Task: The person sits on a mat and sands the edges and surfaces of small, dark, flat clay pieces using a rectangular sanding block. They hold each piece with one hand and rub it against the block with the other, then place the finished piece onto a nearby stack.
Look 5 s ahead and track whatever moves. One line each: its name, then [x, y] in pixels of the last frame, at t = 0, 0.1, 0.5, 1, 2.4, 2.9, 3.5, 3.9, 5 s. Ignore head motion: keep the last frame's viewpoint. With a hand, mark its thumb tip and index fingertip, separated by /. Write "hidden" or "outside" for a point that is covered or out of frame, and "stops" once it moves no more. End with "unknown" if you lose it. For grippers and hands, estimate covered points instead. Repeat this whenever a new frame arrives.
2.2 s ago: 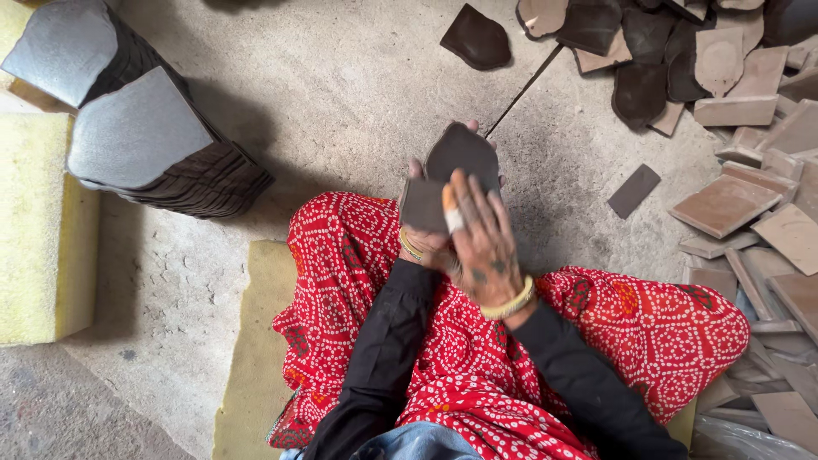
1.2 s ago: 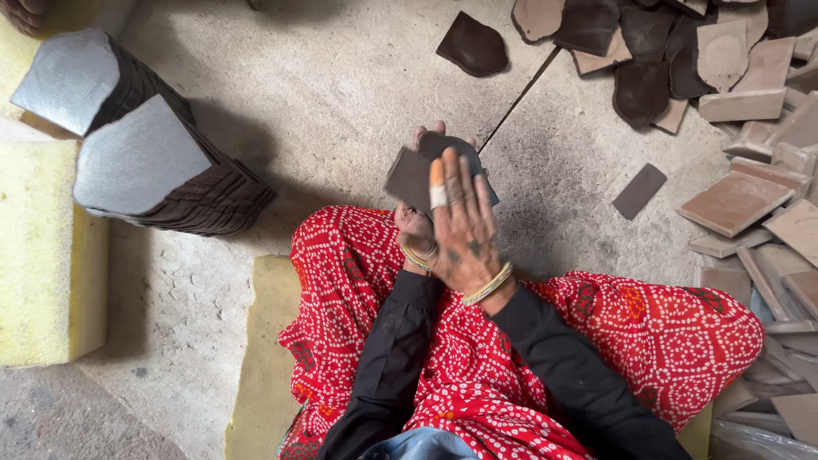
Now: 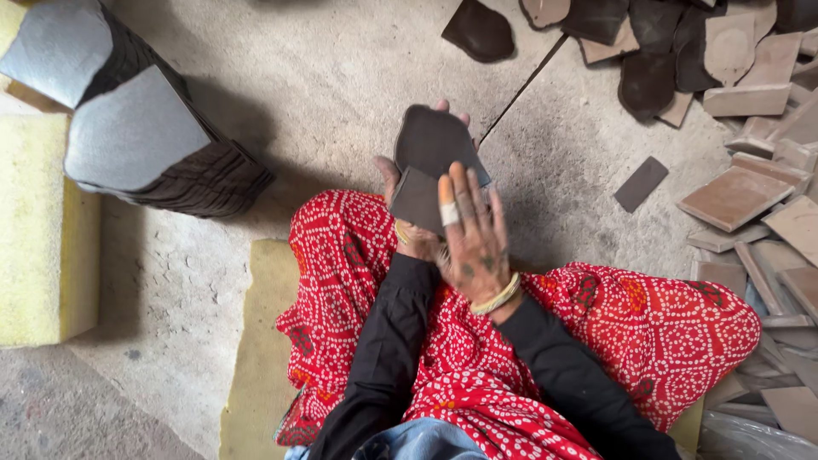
dark arch-shaped clay piece: [436, 146] [430, 142] [427, 149] [432, 149] [447, 164] [407, 144] [162, 116] [166, 112] [155, 116]
rectangular gray sanding block: [423, 201] [440, 182] [453, 178] [440, 202] [482, 189] stops
left hand: [371, 156]/[424, 106] [368, 156]/[421, 106] [371, 161]/[415, 107] [368, 161]/[419, 111] [372, 147]/[425, 97] [332, 147]/[367, 99] [369, 122]/[402, 101] [373, 122]/[413, 105] [366, 125]/[406, 111]
right hand: [426, 232]/[456, 169] [438, 218]/[473, 162] [442, 224]/[454, 184] [449, 223]/[450, 185] [526, 166]/[514, 181] [404, 186]/[425, 113] [256, 167]/[115, 18] [261, 159]/[118, 32] [251, 165]/[105, 46]

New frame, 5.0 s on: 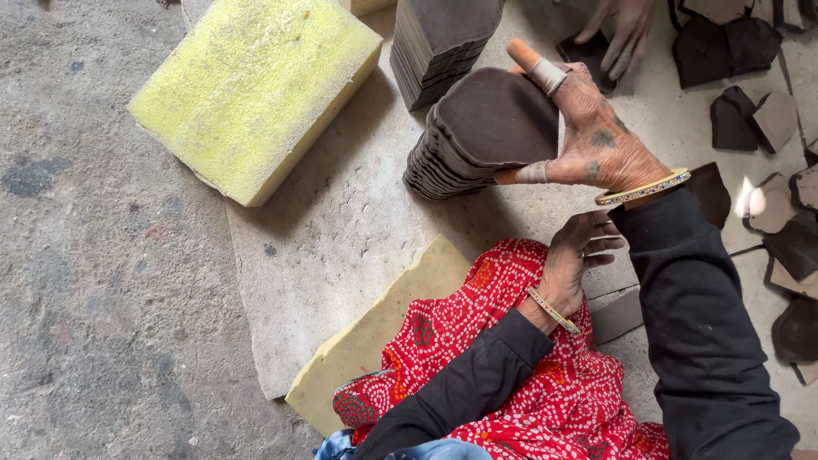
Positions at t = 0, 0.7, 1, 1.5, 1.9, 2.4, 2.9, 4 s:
rectangular gray sanding block: [616, 317] [616, 317] [616, 317] [594, 303] [581, 316] [564, 333] hidden [554, 345]
dark arch-shaped clay piece: [798, 331] [798, 331] [798, 331] [798, 331] [798, 331] [798, 331] [767, 326] [633, 299]
left hand: [582, 211]/[608, 220] [582, 211]/[599, 220] [574, 212]/[594, 212] [543, 206]/[556, 202] [526, 192]/[528, 186] [597, 248]/[586, 244] [703, 310]/[754, 326] [592, 257]/[600, 230]
right hand: [509, 191]/[514, 48] [495, 193]/[505, 45] [536, 193]/[591, 80] [556, 327]/[574, 291] [545, 316]/[566, 285] [542, 339]/[553, 329] [521, 335]/[526, 326] [543, 340]/[552, 326]

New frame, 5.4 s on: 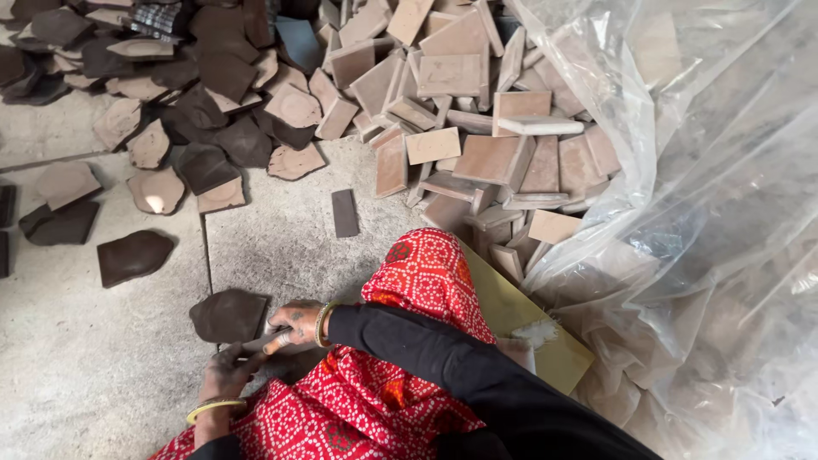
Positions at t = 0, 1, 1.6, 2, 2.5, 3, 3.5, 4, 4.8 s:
rectangular gray sanding block: [262, 342] [274, 343] [285, 282] [279, 305] [283, 306] [251, 289] [228, 284] [246, 291] [249, 297]
left hand: [267, 352]/[253, 339] [274, 339]/[268, 329] [284, 340]/[226, 322] [284, 337]/[215, 311] [259, 355]/[217, 332] [253, 357]/[220, 343] [258, 357]/[225, 343] [301, 344]/[288, 341] [276, 339]/[260, 337]
right hand: [262, 358]/[266, 343] [286, 347]/[281, 334] [323, 287]/[304, 279] [316, 317]/[282, 309] [322, 324]/[288, 316] [269, 315]/[251, 297] [257, 312]/[229, 306] [272, 314]/[243, 296] [279, 313]/[247, 298]

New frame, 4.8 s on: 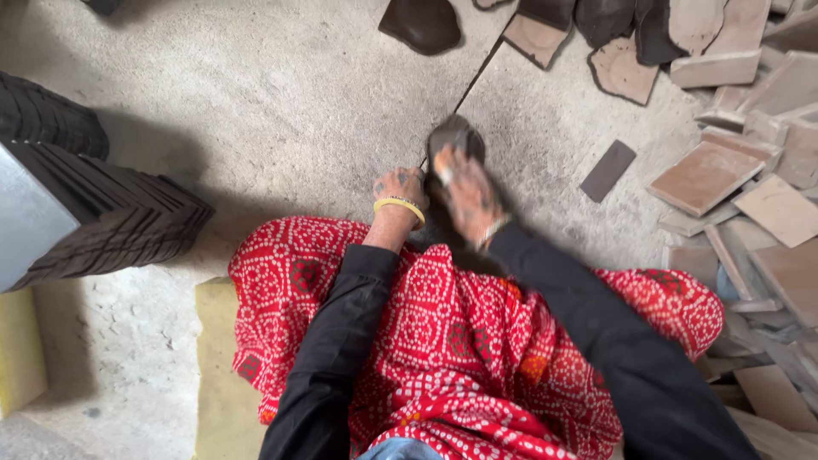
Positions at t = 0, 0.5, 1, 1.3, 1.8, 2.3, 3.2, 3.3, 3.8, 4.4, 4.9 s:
rectangular gray sanding block: [449, 147] [435, 148] [445, 116] [480, 149] [468, 130] [462, 126] [439, 158] [440, 159] [481, 127] [452, 135] [435, 148]
left hand: [426, 194]/[415, 177] [417, 203]/[415, 190] [430, 189]/[418, 180] [432, 193]/[427, 185] [432, 191]/[427, 183] [432, 191]/[432, 181] [410, 187]/[397, 175] [410, 184]/[396, 172] [422, 195]/[413, 172] [406, 168]/[391, 148] [402, 170]/[388, 146]
right hand: [455, 182]/[447, 145] [451, 182]/[429, 150] [444, 159]/[440, 127] [453, 172]/[471, 140] [447, 157]/[457, 124] [452, 163]/[450, 129] [453, 188]/[434, 153] [455, 189]/[436, 155] [452, 175]/[471, 140] [447, 193]/[435, 153] [442, 186]/[430, 146]

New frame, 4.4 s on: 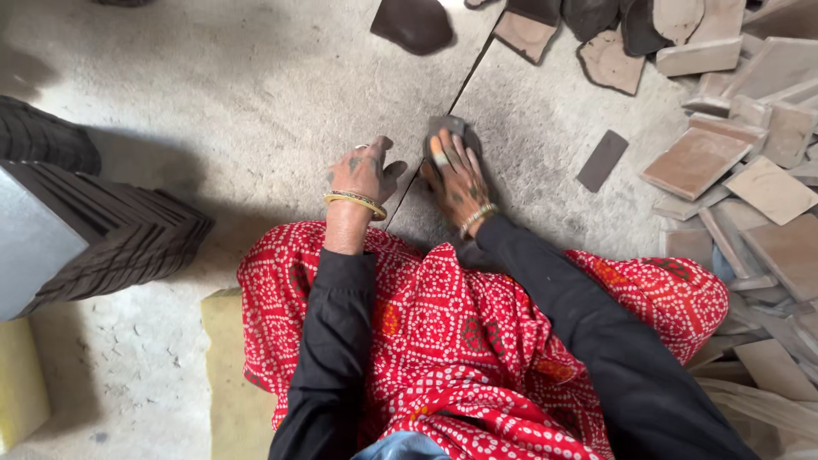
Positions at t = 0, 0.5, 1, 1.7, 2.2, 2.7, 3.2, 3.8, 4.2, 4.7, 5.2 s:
rectangular gray sanding block: [446, 133] [430, 147] [449, 185] [466, 177] [441, 177] [480, 181] [444, 144] [447, 152] [466, 144] [451, 154] [431, 155]
dark arch-shaped clay piece: [452, 149] [452, 149] [452, 149] [463, 176] [471, 176] [469, 168] [435, 185] [460, 175] stops
left hand: [403, 169]/[387, 149] [400, 170]/[383, 147] [398, 170]/[397, 137] [417, 219]/[398, 185] [415, 202]/[400, 173] [444, 209]/[448, 139] [410, 202]/[400, 178] [427, 208]/[410, 180] [436, 211]/[450, 127] [445, 195]/[431, 126] [379, 151]/[356, 130]
right hand: [443, 192]/[431, 152] [439, 184]/[425, 145] [443, 226]/[440, 196] [457, 204]/[467, 192] [450, 213]/[437, 180] [478, 209]/[478, 189] [447, 191]/[444, 160] [451, 195]/[448, 162] [457, 198]/[461, 168] [456, 191]/[451, 160] [460, 187]/[437, 156]

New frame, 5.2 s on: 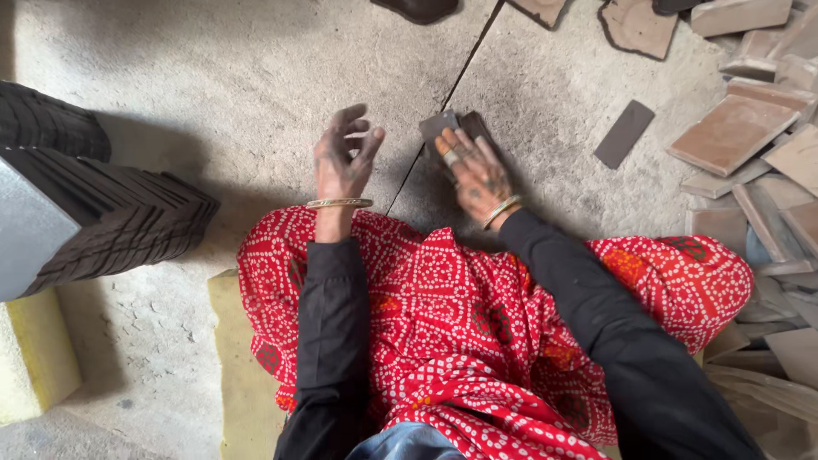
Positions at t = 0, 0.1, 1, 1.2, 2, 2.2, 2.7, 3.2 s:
rectangular gray sanding block: [441, 132] [468, 110] [450, 115] [431, 146] [472, 105] [458, 143] [461, 144] [513, 175]
dark arch-shaped clay piece: [468, 141] [468, 141] [468, 141] [468, 141] [468, 141] [468, 141] [468, 141] [476, 168]
left hand: [381, 128]/[359, 106] [382, 125]/[366, 106] [389, 116]/[379, 99] [386, 111]/[376, 96] [326, 97]/[318, 82] [331, 98]/[323, 84] [352, 103]/[341, 88] [450, 177]/[478, 126]
right hand: [472, 165]/[447, 133] [475, 156]/[459, 124] [459, 168]/[436, 144] [455, 174]/[434, 145] [464, 152]/[468, 121] [453, 169]/[461, 135] [455, 195]/[448, 164] [522, 203]/[528, 191]

